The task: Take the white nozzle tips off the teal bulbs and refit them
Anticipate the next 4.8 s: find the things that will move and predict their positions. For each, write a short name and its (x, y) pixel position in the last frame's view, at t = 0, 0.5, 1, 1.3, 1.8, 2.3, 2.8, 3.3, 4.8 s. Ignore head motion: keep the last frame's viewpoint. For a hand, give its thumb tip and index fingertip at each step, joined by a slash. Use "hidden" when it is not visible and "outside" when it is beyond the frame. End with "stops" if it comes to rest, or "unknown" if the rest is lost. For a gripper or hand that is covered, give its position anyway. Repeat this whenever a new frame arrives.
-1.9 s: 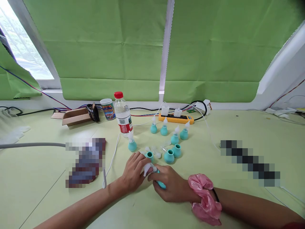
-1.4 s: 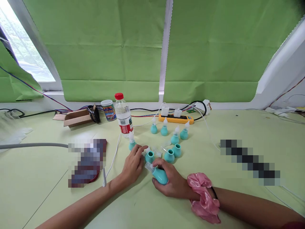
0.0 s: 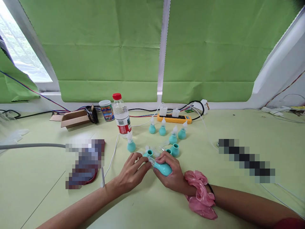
teal bulb: (164, 169) (163, 170) (162, 172) (160, 174) (159, 174) (159, 187) (166, 161) (157, 141) (158, 136)
teal bulb: (149, 154) (149, 154) (149, 154) (149, 154) (149, 154) (149, 154) (147, 156) (154, 167) (154, 167)
teal bulb: (131, 146) (131, 146) (131, 146) (131, 146) (131, 146) (131, 146) (131, 146) (131, 146) (134, 163)
white nozzle tip: (152, 162) (151, 163) (150, 165) (147, 169) (145, 169) (145, 167) (146, 166) (146, 165) hidden
white nozzle tip: (130, 137) (130, 137) (130, 137) (130, 137) (130, 137) (130, 137) (130, 137) (130, 137) (142, 156)
left hand: (147, 167)/(151, 165) (148, 166)/(149, 169) (148, 171)/(149, 177) (141, 152)/(140, 155) (138, 151)/(142, 148) (155, 173)/(140, 187) (146, 159)/(142, 162) (147, 166)/(146, 160) (140, 160)/(142, 154)
right hand: (156, 169)/(159, 166) (156, 170)/(156, 168) (156, 172)/(155, 170) (154, 178)/(151, 170) (151, 176)/(149, 168) (151, 196)/(150, 179) (163, 167)/(156, 150) (157, 144)/(153, 140) (144, 153)/(150, 154)

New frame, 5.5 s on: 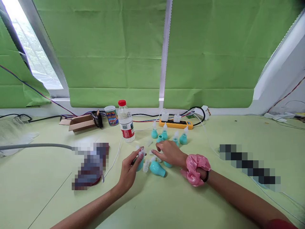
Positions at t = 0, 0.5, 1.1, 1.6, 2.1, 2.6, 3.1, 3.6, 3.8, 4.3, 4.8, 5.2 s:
teal bulb: (157, 169) (157, 169) (157, 169) (157, 169) (157, 169) (157, 169) (157, 169) (159, 164) (155, 153) (152, 147) (145, 133) (145, 134)
teal bulb: (139, 164) (160, 167) (166, 166) (169, 156) (166, 160) (162, 176) (180, 145) (187, 147) stops
teal bulb: (175, 142) (175, 142) (175, 142) (175, 142) (175, 142) (175, 142) (175, 142) (175, 142) (175, 142) (176, 143) (178, 135) (184, 141)
white nozzle tip: (142, 153) (160, 150) (161, 149) (167, 142) (157, 149) (151, 169) hidden hidden hidden hidden hidden hidden
white nozzle tip: (176, 135) (176, 135) (176, 135) (176, 135) (176, 135) (176, 135) (176, 135) (176, 135) (176, 135) (177, 134) (183, 124) (185, 122)
left hand: (142, 155)/(144, 148) (157, 153)/(160, 143) (156, 151)/(160, 152) (153, 154)/(157, 154) (147, 146)/(151, 146) (159, 151)/(150, 170) (149, 152)/(153, 147) (163, 168)/(163, 156) (155, 155)/(153, 153) (153, 149)/(154, 143) (146, 134)/(146, 129) (146, 135)/(145, 129)
right hand: (153, 151)/(159, 152) (159, 159)/(160, 164) (162, 155)/(163, 162) (168, 144)/(168, 152) (158, 155)/(161, 160) (155, 177)/(152, 182) (173, 144)/(177, 145) (188, 144)/(186, 143) (185, 143)/(184, 141) (174, 138)/(178, 141) (178, 127)/(180, 131) (177, 128)/(177, 128)

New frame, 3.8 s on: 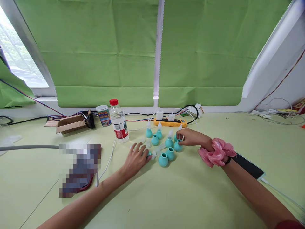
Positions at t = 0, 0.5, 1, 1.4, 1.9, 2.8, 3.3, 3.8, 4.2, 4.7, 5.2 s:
teal bulb: (148, 154) (145, 148) (139, 133) stops
teal bulb: (169, 142) (170, 142) (171, 135) (176, 142) (164, 180) (168, 164) (166, 164) (168, 160) (171, 153) (161, 170) (163, 177)
white nozzle tip: (170, 134) (171, 134) (176, 123) (178, 121) (151, 164) (161, 149) (162, 147) (159, 146) (166, 138) (155, 146) (145, 153)
left hand: (149, 155)/(147, 153) (147, 149)/(148, 143) (140, 134)/(140, 128) (140, 135)/(139, 129) (158, 150)/(147, 166) (158, 152)/(159, 152) (156, 154)/(160, 153) (154, 145)/(153, 149) (146, 151)/(146, 154) (159, 158)/(150, 169) (153, 146)/(143, 158)
right hand: (179, 142)/(178, 140) (169, 137)/(172, 139) (172, 126)/(174, 130) (170, 127)/(170, 127) (151, 166)/(150, 175) (160, 147)/(158, 155) (160, 148)/(159, 155) (162, 143)/(158, 153) (164, 145)/(162, 144) (152, 177)/(153, 171) (153, 186)/(160, 183)

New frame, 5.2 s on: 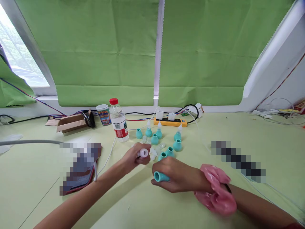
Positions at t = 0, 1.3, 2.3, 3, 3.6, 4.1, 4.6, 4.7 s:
teal bulb: (162, 176) (168, 137) (165, 137) stops
teal bulb: (177, 136) hidden (177, 136) (168, 152) (163, 158) stops
white nozzle tip: (180, 128) hidden (180, 128) (162, 132) (153, 146) (154, 146) stops
left hand: (152, 145)/(142, 157) (138, 142)/(139, 139) (125, 153)/(128, 152) (129, 151)/(132, 154) (155, 156)/(154, 154) (156, 156)/(157, 153) (153, 157)/(157, 155) (153, 159)/(158, 157)
right hand: (152, 184)/(159, 182) (166, 137)/(167, 132) (177, 133)/(178, 129) (161, 143)/(160, 142) (151, 158)/(158, 154) (153, 158)/(158, 156) stops

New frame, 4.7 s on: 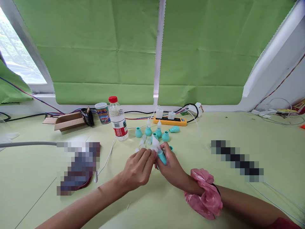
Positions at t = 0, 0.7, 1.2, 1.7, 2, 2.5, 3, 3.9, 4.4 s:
teal bulb: (163, 158) (167, 159) (159, 171) (157, 172) (157, 169) (158, 178) (165, 164) (177, 144) (177, 144)
white nozzle tip: (156, 144) (159, 140) (146, 158) (147, 167) (147, 164) hidden hidden hidden hidden
left hand: (153, 159)/(158, 156) (149, 146)/(148, 149) (148, 141)/(145, 157) (147, 144)/(141, 151) (148, 147)/(149, 156) (158, 164)/(146, 178) (146, 143)/(139, 155) (150, 152)/(154, 151) (144, 146)/(148, 144)
right hand: (154, 155)/(158, 154) (157, 146)/(159, 147) (147, 167)/(150, 170) (151, 179)/(154, 178) (149, 174)/(154, 176) (152, 186)/(155, 189) (157, 170)/(161, 168) (168, 133)/(168, 124) (158, 129)/(160, 128)

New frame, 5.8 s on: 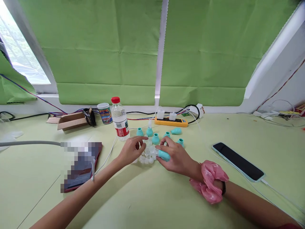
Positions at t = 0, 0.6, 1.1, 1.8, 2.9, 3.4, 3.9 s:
teal bulb: (163, 155) (163, 155) (162, 157) (162, 158) (169, 166) (166, 162) (164, 168)
white nozzle tip: (152, 151) (155, 151) (154, 153) (154, 155) (160, 167) (156, 160) hidden
left hand: (146, 144)/(149, 140) (154, 154)/(155, 154) (150, 155)/(150, 158) (151, 154)/(153, 156) (151, 148)/(154, 151) (144, 146)/(148, 146) (159, 157)/(148, 168)
right hand: (159, 156)/(155, 150) (159, 154)/(157, 151) (159, 156)/(157, 153) (159, 157)/(156, 154) (164, 170)/(173, 173) (161, 166)/(164, 165) (154, 178)/(155, 175)

